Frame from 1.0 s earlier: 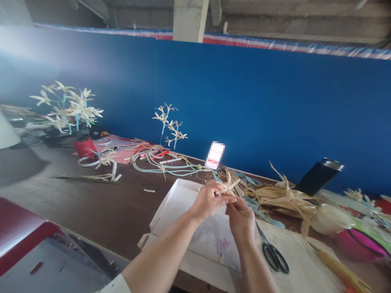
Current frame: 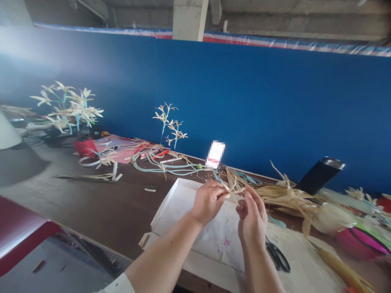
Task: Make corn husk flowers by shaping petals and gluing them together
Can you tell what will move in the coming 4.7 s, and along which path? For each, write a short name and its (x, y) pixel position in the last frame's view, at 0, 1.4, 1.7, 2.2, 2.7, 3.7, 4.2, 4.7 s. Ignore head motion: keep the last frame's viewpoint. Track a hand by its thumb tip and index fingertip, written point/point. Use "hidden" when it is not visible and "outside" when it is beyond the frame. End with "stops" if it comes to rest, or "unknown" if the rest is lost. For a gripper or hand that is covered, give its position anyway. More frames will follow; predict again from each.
left hand: (229, 193)/(231, 195) (230, 194)/(231, 198) (231, 196)/(232, 200) (232, 198)/(233, 203) (233, 198)/(234, 204) (236, 202)/(235, 207) (235, 204)/(236, 208) (231, 199)/(231, 200)
right hand: (246, 195)/(247, 186) (239, 194)/(241, 197) (247, 193)/(244, 187) (239, 193)/(243, 184) (239, 193)/(242, 183) (236, 194)/(239, 183) (234, 195)/(238, 185) (239, 192)/(240, 186)

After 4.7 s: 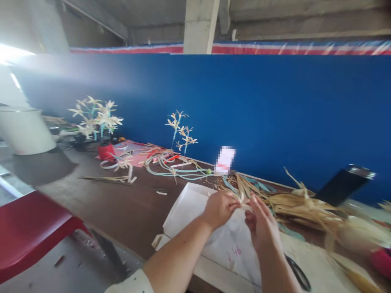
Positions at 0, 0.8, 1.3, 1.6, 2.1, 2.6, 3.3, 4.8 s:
left hand: (243, 205)/(242, 207) (240, 200)/(241, 205) (241, 203)/(242, 205) (244, 207)/(244, 211) (242, 205)/(242, 207) (237, 199)/(237, 201) (238, 202)/(239, 203) (240, 205)/(241, 205)
right hand: (251, 199)/(252, 193) (248, 200)/(251, 193) (255, 198)/(259, 192) (254, 199)/(259, 192) (254, 198)/(257, 195) (261, 202)/(264, 202) (241, 209)/(249, 200) (253, 209)/(259, 204)

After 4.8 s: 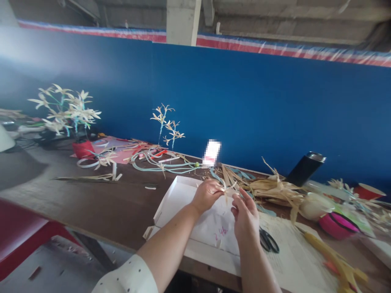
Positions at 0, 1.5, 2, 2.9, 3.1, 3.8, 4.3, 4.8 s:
small corn husk flower: (229, 191) (222, 181) (225, 185) stops
black-handled scissors: (264, 235) (269, 241) (281, 232) (259, 213) (259, 214) (261, 215) (263, 213) (244, 210)
left hand: (225, 192)/(226, 192) (221, 184)/(222, 184) (222, 187)/(223, 189) stops
right hand: (235, 194)/(240, 189) (278, 251)/(270, 230) (278, 240)/(273, 224) (256, 215)/(249, 209) (256, 215)/(249, 210) (256, 217)/(250, 211) (259, 214)/(253, 208) (242, 211)/(238, 203)

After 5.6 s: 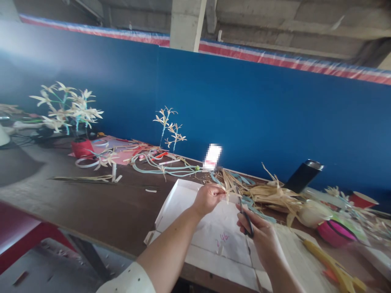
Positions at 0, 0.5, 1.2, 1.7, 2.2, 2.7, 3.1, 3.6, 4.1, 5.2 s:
small corn husk flower: (229, 192) (227, 190) (226, 189) (226, 189) (228, 191) (228, 191) (228, 191) (226, 186) stops
black-handled scissors: (244, 214) (258, 224) (269, 247) (264, 227) (241, 216) (241, 216) (246, 216) (243, 228) (242, 231) (241, 234)
left hand: (226, 195)/(228, 196) (225, 192)/(227, 193) (224, 191)/(225, 192) (223, 189)/(225, 191) (224, 190)/(226, 192) (225, 192)/(227, 193) (225, 191)/(227, 192) (223, 189)/(225, 190) stops
right hand: (239, 215)/(237, 207) (253, 223)/(258, 222) (268, 250)/(279, 257) (261, 229)/(260, 224) (238, 221)/(236, 213) (238, 220)/(237, 213) (242, 219)/(242, 213) (241, 232)/(239, 226) (239, 237)/(237, 229) (237, 237)/(236, 230)

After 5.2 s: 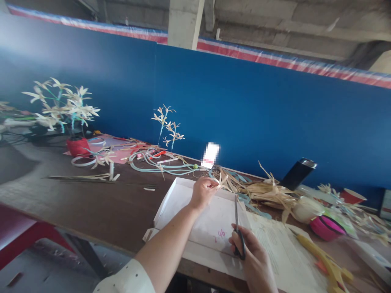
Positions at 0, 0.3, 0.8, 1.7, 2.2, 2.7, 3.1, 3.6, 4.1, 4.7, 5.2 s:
black-handled scissors: (238, 230) (238, 230) (241, 230) (273, 246) (274, 247) stops
left hand: (220, 186)/(219, 188) (222, 187)/(222, 190) (222, 188)/(223, 190) (222, 186)/(220, 188) (221, 184)/(216, 187) (220, 185)/(217, 187) (221, 187)/(219, 190) (224, 189)/(223, 188) (226, 191)/(223, 183) (225, 189)/(224, 187) (224, 189)/(224, 187)
right hand: (234, 233)/(233, 226) (235, 234)/(234, 227) (237, 234)/(240, 231) (275, 254)/(279, 260) (249, 208)/(245, 205) (221, 191)/(218, 190) (216, 195)/(214, 196) (218, 194)/(215, 198) (222, 193)/(218, 195) stops

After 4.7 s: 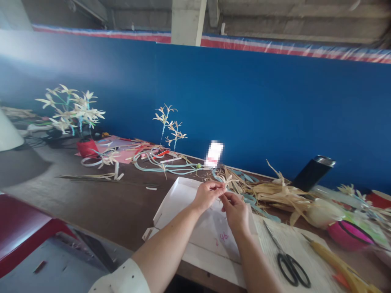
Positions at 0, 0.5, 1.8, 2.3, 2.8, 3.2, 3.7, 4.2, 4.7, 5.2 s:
small corn husk flower: (226, 182) (226, 184) (218, 175) (222, 180) stops
yellow glue gun: (335, 262) (335, 262) (335, 262) (309, 244) (283, 227) (263, 213) (241, 210) (232, 206) (229, 206) (227, 206)
left hand: (227, 189)/(226, 187) (226, 189)/(227, 187) (219, 183)/(217, 180) (222, 188)/(220, 185) (223, 188)/(222, 186) stops
right hand: (222, 193)/(220, 195) (223, 193)/(221, 195) (281, 217)/(282, 214) unknown

